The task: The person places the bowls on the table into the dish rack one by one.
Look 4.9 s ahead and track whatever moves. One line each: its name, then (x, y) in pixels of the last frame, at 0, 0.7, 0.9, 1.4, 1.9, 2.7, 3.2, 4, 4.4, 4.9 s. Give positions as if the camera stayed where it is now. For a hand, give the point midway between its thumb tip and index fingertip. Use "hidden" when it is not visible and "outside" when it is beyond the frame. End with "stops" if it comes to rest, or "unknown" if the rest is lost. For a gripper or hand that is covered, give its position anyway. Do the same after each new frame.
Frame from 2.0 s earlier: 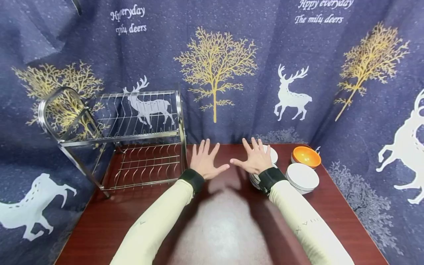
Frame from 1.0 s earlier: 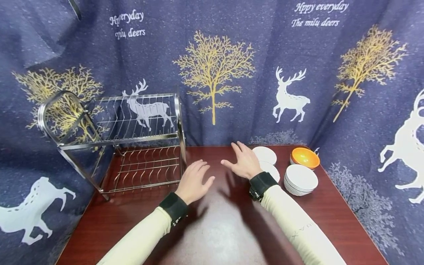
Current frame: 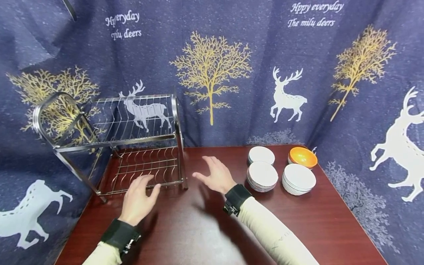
two-tier metal dish rack: (126, 145) (126, 145) (126, 145) (125, 145) (125, 145) (137, 147) (155, 146) (177, 145) (184, 145) (185, 145)
left hand: (154, 182) (98, 194) (86, 193) (86, 189) (86, 189) (98, 190) (116, 188) (137, 186) (144, 186) (144, 187)
right hand: (197, 165) (186, 170) (185, 171) (182, 174) (181, 174) (193, 177) (209, 176) (227, 175) (232, 175) (233, 175)

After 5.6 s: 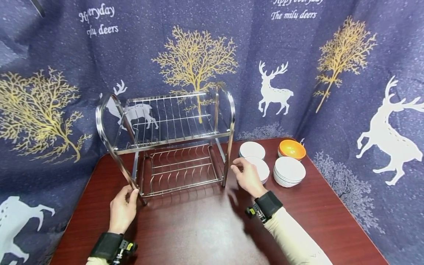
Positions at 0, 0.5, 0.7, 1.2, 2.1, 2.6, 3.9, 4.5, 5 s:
white bowl: (290, 170) (290, 170) (290, 170) (290, 170) (288, 169) (290, 169) (286, 156) (267, 162) (247, 171)
left hand: (134, 191) (134, 191) (134, 191) (134, 191) (134, 191) (134, 191) (133, 191) (156, 193) (180, 192)
right hand: (232, 165) (262, 152) (274, 150) (297, 157) (302, 170) (303, 169) (299, 152) (278, 155) (258, 163)

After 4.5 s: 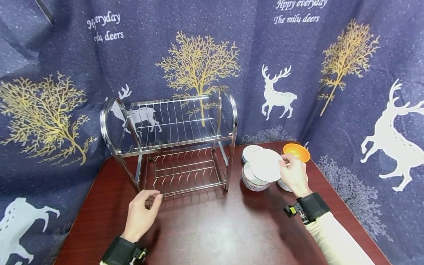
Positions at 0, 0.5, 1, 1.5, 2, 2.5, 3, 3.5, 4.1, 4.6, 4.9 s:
white bowl: (266, 166) (247, 175) (226, 184) (216, 190) (213, 191) (209, 187) (198, 170) (191, 160) (193, 153) (196, 149) (195, 151)
left hand: (158, 195) (182, 195) (196, 191) (199, 192) (196, 192) (195, 191) (184, 177) (179, 164) (188, 155) (191, 152) (191, 153)
right hand: (281, 159) (261, 166) (238, 174) (227, 180) (224, 181) (227, 172) (229, 168) stops

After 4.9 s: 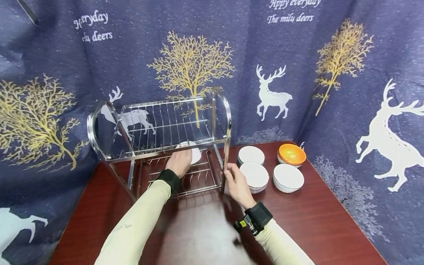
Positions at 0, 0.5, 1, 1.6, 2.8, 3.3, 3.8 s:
left hand: (186, 155) (191, 156) (191, 157) (192, 160) (212, 166) (224, 171) (225, 171)
right hand: (224, 170) (224, 170) (224, 170) (224, 170) (224, 170) (227, 171) (251, 162)

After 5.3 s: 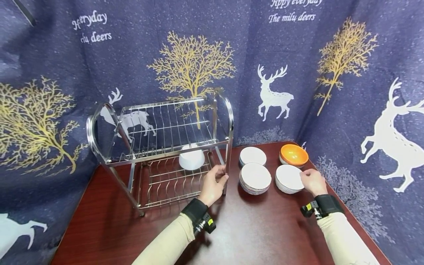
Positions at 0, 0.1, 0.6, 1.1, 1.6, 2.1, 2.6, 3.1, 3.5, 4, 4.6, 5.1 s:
white bowl: (290, 179) (290, 179) (290, 179) (291, 179) (295, 172) (284, 166) (264, 173) (248, 184) (243, 187) (235, 190) (207, 179) (185, 169)
left hand: (227, 172) (226, 172) (226, 172) (227, 172) (227, 173) (226, 173) (225, 174) (229, 179) (226, 186) (218, 189) (191, 180) (174, 173)
right hand: (304, 174) (305, 175) (304, 178) (307, 179) (312, 172) (301, 162) (278, 164) (260, 173) (254, 176) (245, 177) (233, 173) (226, 172)

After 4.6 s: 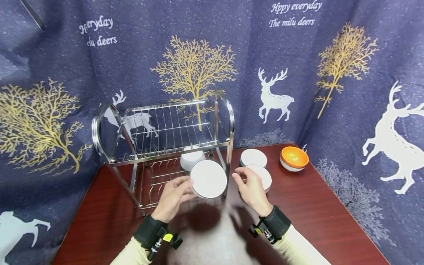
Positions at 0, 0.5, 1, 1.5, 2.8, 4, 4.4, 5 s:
white bowl: (208, 179) (187, 170) (174, 168) (172, 161) (164, 162) stops
left hand: (192, 180) (175, 174) (168, 169) (170, 168) (171, 166) (172, 165) (171, 167) (180, 164)

